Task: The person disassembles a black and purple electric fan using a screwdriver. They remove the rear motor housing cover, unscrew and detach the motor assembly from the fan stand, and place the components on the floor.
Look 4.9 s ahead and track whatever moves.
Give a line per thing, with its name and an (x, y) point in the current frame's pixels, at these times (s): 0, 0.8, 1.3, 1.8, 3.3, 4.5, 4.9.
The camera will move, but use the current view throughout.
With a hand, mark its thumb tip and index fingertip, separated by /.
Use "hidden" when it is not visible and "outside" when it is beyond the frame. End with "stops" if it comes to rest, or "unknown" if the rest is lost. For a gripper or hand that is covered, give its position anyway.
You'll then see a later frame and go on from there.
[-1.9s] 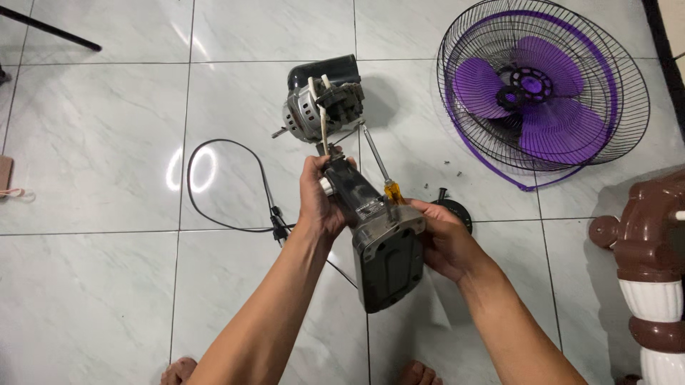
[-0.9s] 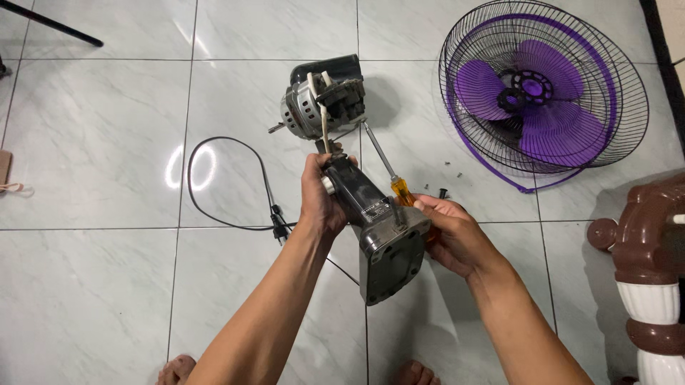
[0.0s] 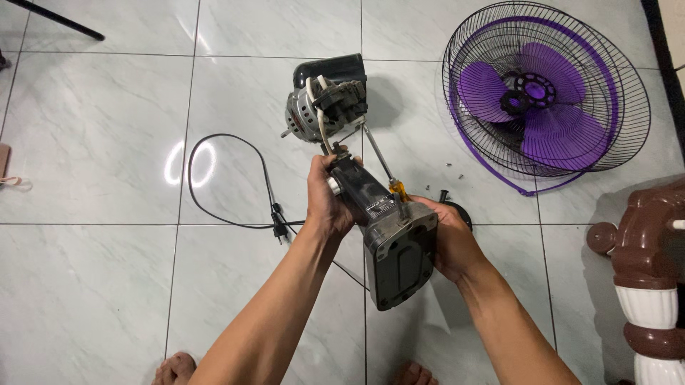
orange-handled screwdriver: (394, 184) (396, 189) (398, 184) (397, 184) (391, 174) (395, 177) (406, 164)
left hand: (333, 155)/(345, 151) (333, 168)/(347, 162) (331, 169)/(343, 161) (329, 166)/(343, 160) (321, 152)/(335, 144) (320, 166)/(334, 161) (323, 173)/(348, 171)
right hand: (409, 215)/(391, 199) (412, 213)/(397, 204) (416, 206)/(398, 207) (413, 204)/(401, 217) (411, 196)/(391, 203) (423, 200)/(408, 185) (452, 192)/(450, 163)

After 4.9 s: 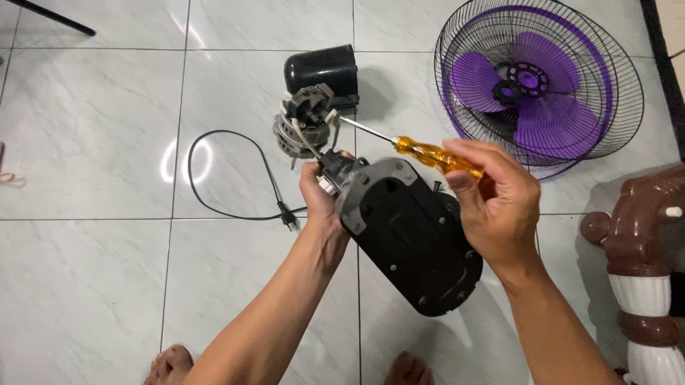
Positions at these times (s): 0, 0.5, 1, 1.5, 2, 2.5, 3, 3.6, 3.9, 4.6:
black fan stand with motor: (351, 184) (345, 176) (334, 167) (338, 163) (344, 170) stops
orange-handled screwdriver: (402, 144) (391, 140) (384, 155) (383, 153) (380, 162) (385, 166) stops
left hand: (321, 160)/(346, 157) (316, 154)/(340, 150) (308, 144)/(325, 142) (309, 139)/(325, 131) (314, 144)/(332, 143) (319, 144)/(334, 143) (320, 144)/(337, 143) stops
right hand: (448, 171)/(446, 144) (434, 187)/(438, 150) (413, 180)/(394, 167) (405, 189)/(391, 175) (397, 195)/(385, 180) (403, 186)/(387, 189) (402, 190)/(388, 186) stops

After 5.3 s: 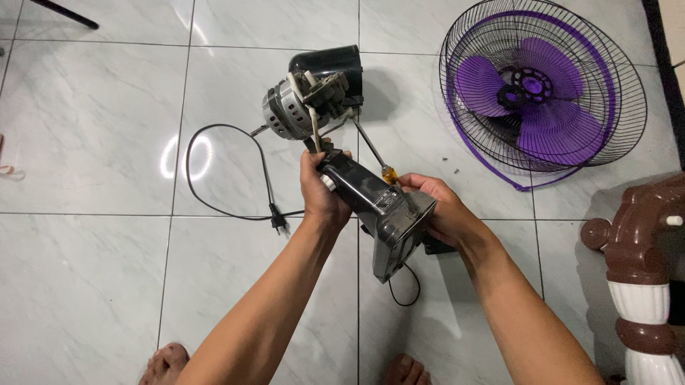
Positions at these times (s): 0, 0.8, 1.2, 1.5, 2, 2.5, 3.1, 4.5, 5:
black fan stand with motor: (346, 176) (345, 176) (344, 175) (343, 177) (342, 179) (342, 178) (343, 183) (317, 202) (318, 198)
orange-handled screwdriver: (386, 171) (385, 169) (385, 168) (386, 170) (388, 171) (388, 173) (395, 174) (386, 156) (386, 156)
left hand: (318, 150)/(338, 150) (315, 149)/(343, 153) (317, 150)/(334, 148) (317, 151)/(339, 151) (314, 154)/(332, 154) (315, 155)/(330, 152) (313, 158)/(327, 150) (292, 172)/(307, 162) (294, 170)/(309, 161)
right hand: (398, 189)/(385, 188) (401, 190)/(384, 186) (395, 193)/(378, 186) (397, 199)/(388, 186) (398, 198)/(385, 180) (405, 188)/(387, 184) (398, 195)/(391, 183) (364, 140)/(380, 122) (368, 122)/(377, 120)

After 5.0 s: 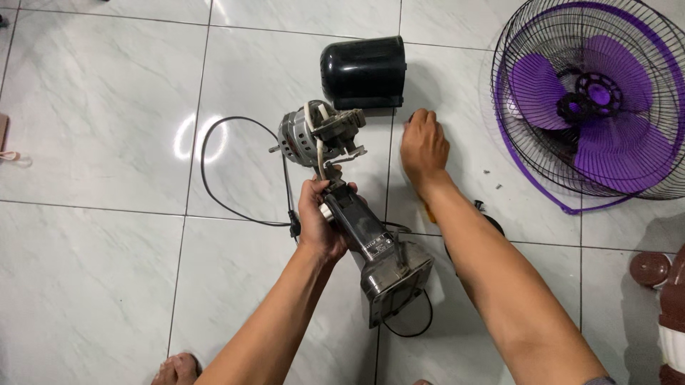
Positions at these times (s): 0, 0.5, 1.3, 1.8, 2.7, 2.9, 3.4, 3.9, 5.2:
black fan stand with motor: (347, 210) (343, 209) (343, 206) (350, 206) (360, 213) (361, 217) (363, 216) (362, 214) (333, 209)
left hand: (324, 179)/(340, 168) (323, 179)/(341, 167) (323, 176)/(337, 169) (327, 176)/(338, 172) (333, 171)/(351, 170) (335, 172)/(347, 170) (343, 180)/(358, 170) (371, 189)/(370, 169) (335, 175)/(346, 155)
right hand: (406, 126)/(416, 124) (438, 96)/(445, 97) (435, 132)/(449, 117) (441, 179)/(443, 166) (391, 243)/(384, 215) (382, 243)/(370, 216) (377, 245)/(375, 217) (363, 246)/(371, 214) (366, 235)/(365, 210)

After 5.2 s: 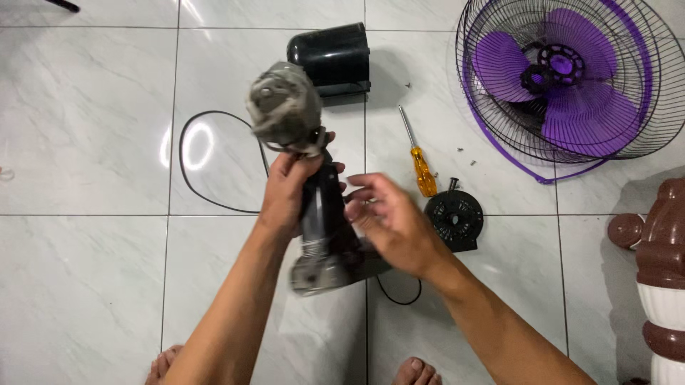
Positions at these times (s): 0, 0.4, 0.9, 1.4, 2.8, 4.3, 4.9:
black fan stand with motor: (319, 190) (326, 183) (349, 186) (354, 186) (338, 181) (343, 176) (339, 171)
orange-handled screwdriver: (416, 153) (416, 153) (416, 153) (416, 153) (466, 134) (381, 167) (371, 168)
left hand: (318, 155)/(328, 136) (326, 150)/(323, 135) (274, 155)/(299, 116) (354, 191)/(327, 134) (357, 169)/(310, 127) (366, 158)/(311, 101) (360, 157)/(308, 103)
right hand: (352, 210)/(351, 189) (318, 231)/(337, 171) (386, 218)/(353, 163) (391, 216)/(353, 167) (475, 169)/(475, 143) (399, 195)/(389, 164) (393, 193)/(393, 175)

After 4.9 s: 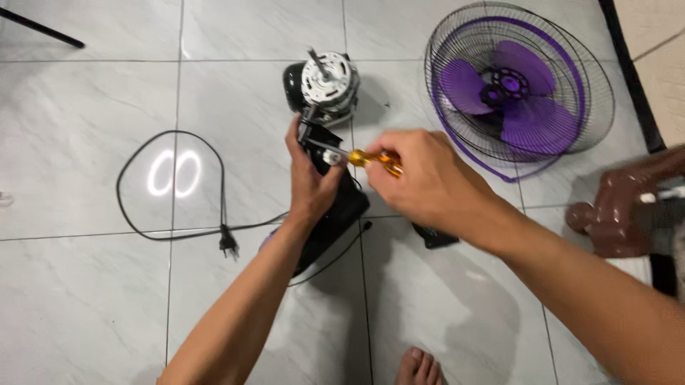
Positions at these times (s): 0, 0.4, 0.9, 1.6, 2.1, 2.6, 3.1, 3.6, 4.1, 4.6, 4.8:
black fan stand with motor: (327, 171) (325, 173) (325, 166) (326, 163) (331, 159) (332, 159) (324, 162) (329, 157) stops
orange-handled screwdriver: (356, 157) (353, 152) (354, 141) (333, 150) (323, 152) (306, 145) (290, 144) (309, 130) (320, 126) stops
left hand: (344, 158)/(299, 115) (341, 161)/(296, 117) (342, 155)/(292, 110) (344, 148)/(289, 105) (346, 149)/(297, 105) (347, 147)/(296, 108) (341, 148)/(290, 112) (343, 144)/(293, 109) (344, 140)/(296, 103) stops
right hand: (375, 168)/(374, 159) (369, 166)/(359, 150) (368, 158)/(372, 132) (346, 180)/(365, 142) (344, 187)/(347, 164) (328, 168)/(314, 146) (287, 150)/(297, 136) (308, 136)/(333, 99) (333, 138)/(348, 99) (328, 140)/(345, 104) (326, 143)/(342, 102)

